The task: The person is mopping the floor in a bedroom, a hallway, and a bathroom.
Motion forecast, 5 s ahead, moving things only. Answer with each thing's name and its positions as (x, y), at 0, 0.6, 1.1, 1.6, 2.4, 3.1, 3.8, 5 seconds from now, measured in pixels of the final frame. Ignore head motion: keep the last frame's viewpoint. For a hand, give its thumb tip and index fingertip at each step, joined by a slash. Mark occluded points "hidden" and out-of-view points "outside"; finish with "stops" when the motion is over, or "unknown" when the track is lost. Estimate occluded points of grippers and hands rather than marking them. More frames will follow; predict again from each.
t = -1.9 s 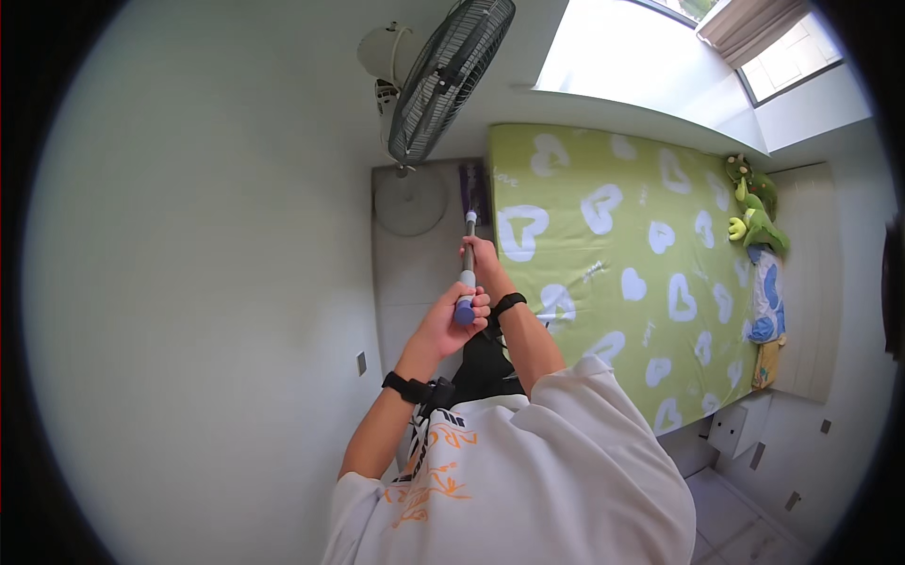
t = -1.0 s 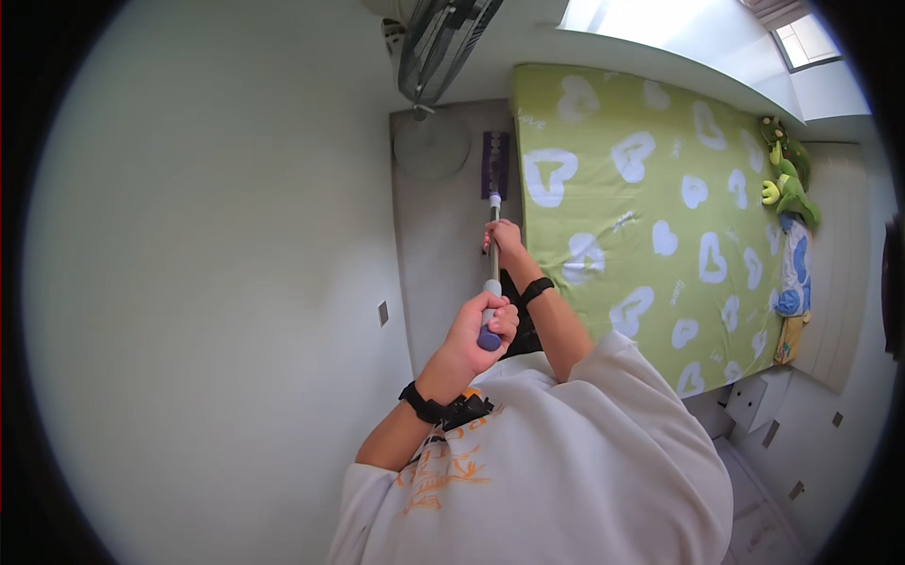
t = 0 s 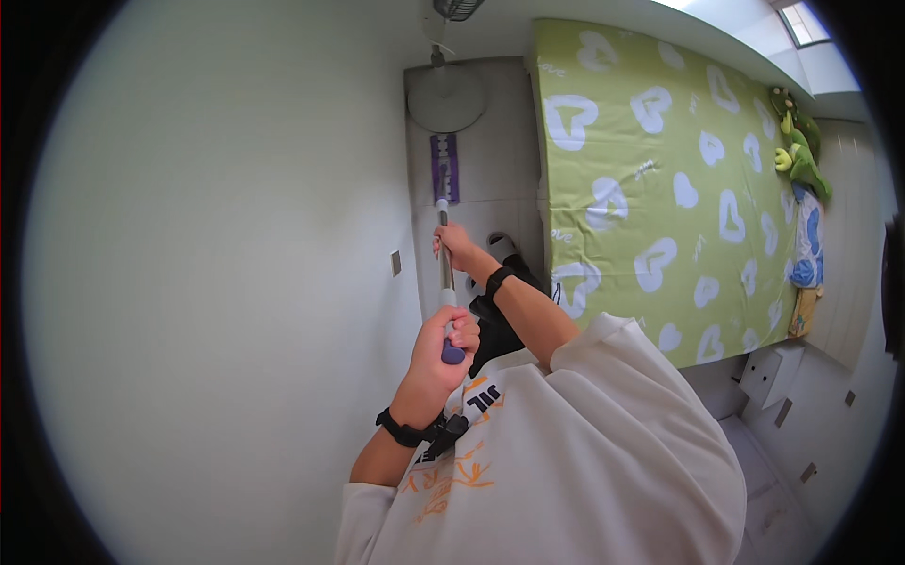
purple flat mop with metal handle: (443, 215) (498, 206) (498, 265) (420, 319) (533, 359) (462, 399) (528, 407) (471, 465)
left hand: (466, 310)/(454, 321) (526, 301)/(513, 310) (494, 371)/(482, 377) (454, 411)/(445, 419) (540, 459)/(529, 464) (482, 483)/(475, 487) (550, 484)/(540, 488) (499, 525)/(493, 529)
right hand: (436, 232)/(438, 230) (487, 222)/(491, 221) (495, 265)/(499, 264) (425, 309)/(427, 307) (526, 347)/(529, 344) (459, 378)/(462, 374) (523, 382)/(524, 383) (471, 441)/(474, 441)

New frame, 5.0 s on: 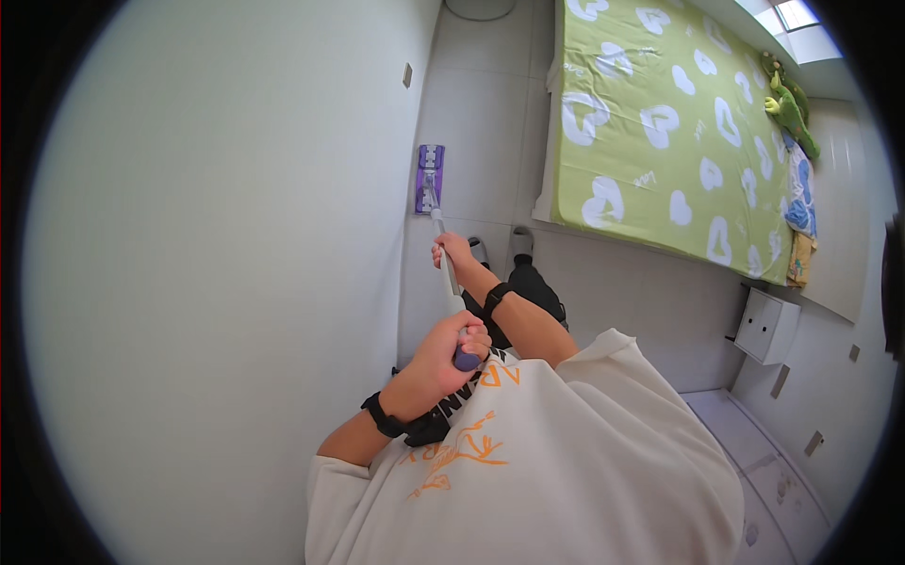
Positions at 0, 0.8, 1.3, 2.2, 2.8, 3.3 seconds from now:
purple flat mop with metal handle: (440, 226) (510, 284) (450, 342) (603, 395) (709, 402) (765, 402)
left hand: (480, 319)/(467, 330) (536, 390)/(523, 400) (504, 432)/(494, 442) (603, 491)/(594, 498) (712, 482)/(710, 484) (773, 462)/(771, 463)
right hand: (437, 239)/(441, 241) (497, 288)/(503, 288) (444, 340)/(447, 337) (559, 372)/(562, 372) (661, 389)/(660, 389) (728, 393)/(727, 392)

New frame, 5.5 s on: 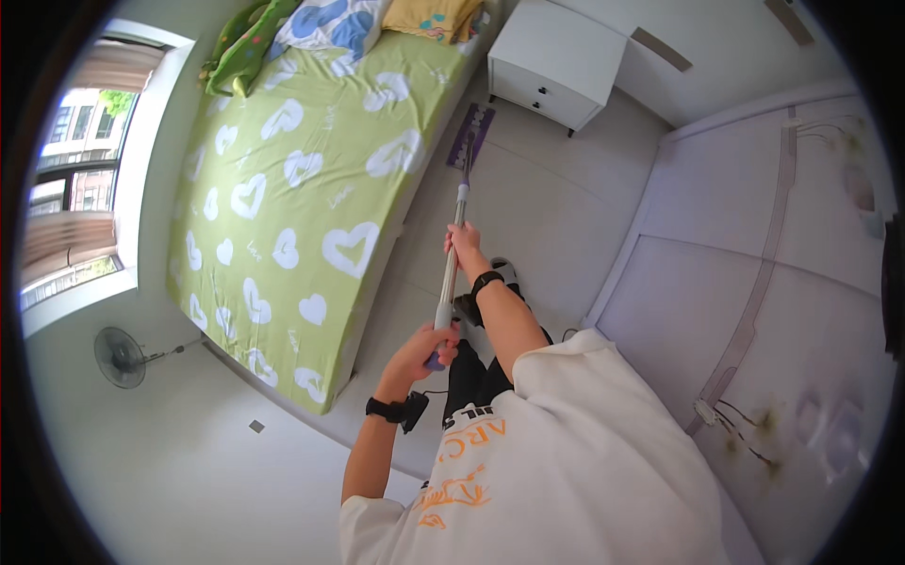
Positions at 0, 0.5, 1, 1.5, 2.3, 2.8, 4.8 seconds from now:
purple flat mop with metal handle: (461, 210) (533, 228) (461, 300) (470, 324) (580, 249) (646, 176) (644, 137)
left hand: (455, 341)/(454, 335) (509, 352)/(506, 344) (464, 433)/(460, 428) (466, 458)/(463, 450) (540, 368)/(540, 361) (653, 282)/(647, 276) (636, 225)/(628, 219)
right hand: (451, 229)/(455, 231) (517, 241)/(520, 242) (451, 312)/(456, 305) (455, 336)/(458, 330) (550, 261)/(551, 264) (621, 193)/(620, 197) (613, 155)/(612, 154)

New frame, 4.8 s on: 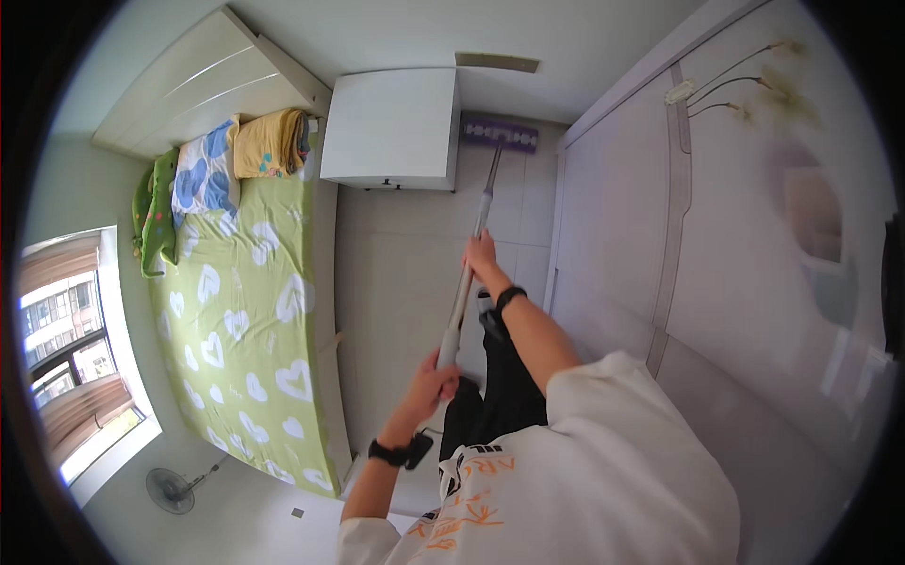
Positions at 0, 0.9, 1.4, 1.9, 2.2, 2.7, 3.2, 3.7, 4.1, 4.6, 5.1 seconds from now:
purple flat mop with metal handle: (484, 216) (472, 333) (446, 402) (453, 325) (440, 388) (458, 403) (471, 448) (473, 453) (482, 434) (467, 479) (435, 395)
left hand: (460, 373)/(456, 364) (440, 468)/(442, 455) (422, 518)/(422, 508) (440, 454)/(439, 446) (434, 514)/(435, 504) (463, 519)/(464, 507) (467, 533)/(464, 531) (466, 542)/(465, 535) (479, 528)/(478, 519) outside/(457, 560) (451, 487)/(453, 478)
right hand: (472, 239)/(472, 236) (463, 334)/(466, 329) (455, 380)/(454, 381) (458, 320)/(461, 320) (443, 383)/(444, 381) (461, 385)/(463, 387) (472, 422)/(475, 423) (473, 428)/(473, 429) (481, 411)/(483, 412) (473, 449)/(472, 450) (448, 367)/(450, 367)

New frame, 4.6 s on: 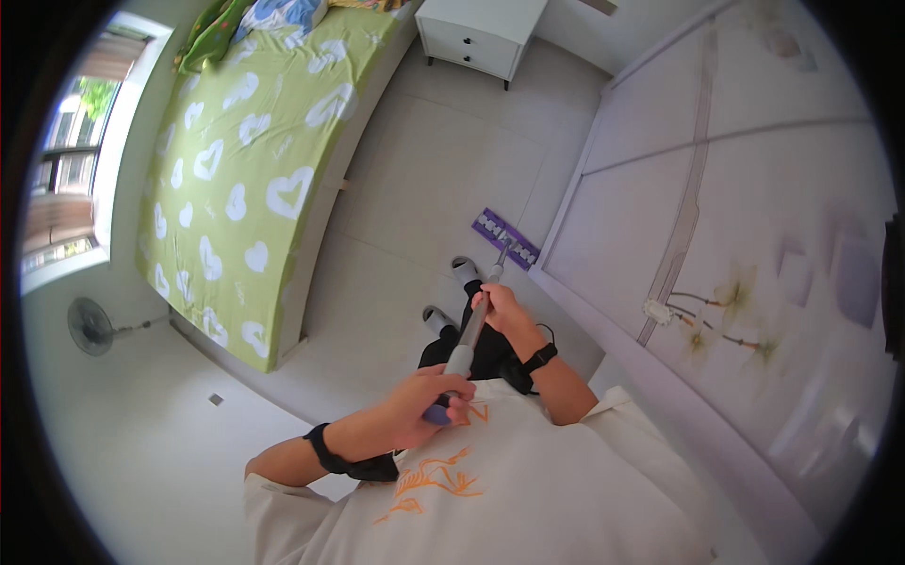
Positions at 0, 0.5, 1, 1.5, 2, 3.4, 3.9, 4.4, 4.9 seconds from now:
purple flat mop with metal handle: (493, 277) (478, 179) (423, 297) (401, 388) (489, 338) (395, 467) (407, 407) (387, 471) (392, 504)
left hand: (472, 388)/(463, 382) (469, 281)/(474, 274) (414, 408)/(423, 405) (416, 480)/(425, 477) (491, 429)/(489, 429) (432, 536)/(434, 530) (427, 484)/(430, 481) (424, 520)/(425, 514) (426, 545)/(424, 539)
right hand: (487, 285)/(484, 287) (486, 186)/(486, 188) (431, 301)/(436, 297) (408, 375)/(412, 372) (492, 324)/(497, 319) (410, 446)/(413, 441) (426, 384)/(429, 380) (409, 458)/(407, 450) (411, 484)/(410, 479)

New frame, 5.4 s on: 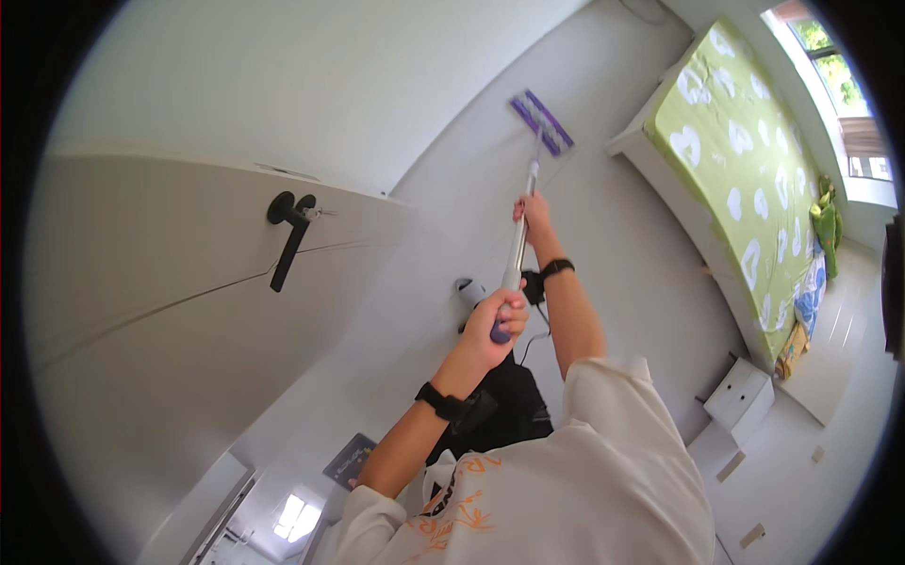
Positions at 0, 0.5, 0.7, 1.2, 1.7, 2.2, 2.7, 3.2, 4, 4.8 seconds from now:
purple flat mop with metal handle: (530, 184) (445, 232) (431, 279) (478, 307) (481, 327) (421, 382) (390, 348) (401, 399) (376, 332) (376, 335)
left hand: (513, 298)/(523, 289) (416, 381)/(432, 364) (404, 430)/(418, 411) (438, 433)/(455, 420) (438, 454)/(455, 443) (385, 496)/(401, 488) (354, 452)/(366, 446) (348, 495)/(349, 497) (348, 372)/(342, 371) (343, 376)/(333, 371)
right hand: (517, 200)/(521, 198) (435, 261)/(442, 251) (419, 306)/(426, 292) (469, 307)/(475, 304) (461, 334)/(472, 327) (409, 376)/(415, 376) (393, 342)/(400, 340) (378, 373)/(386, 370) (396, 298)/(402, 296) (391, 304)/(393, 305)

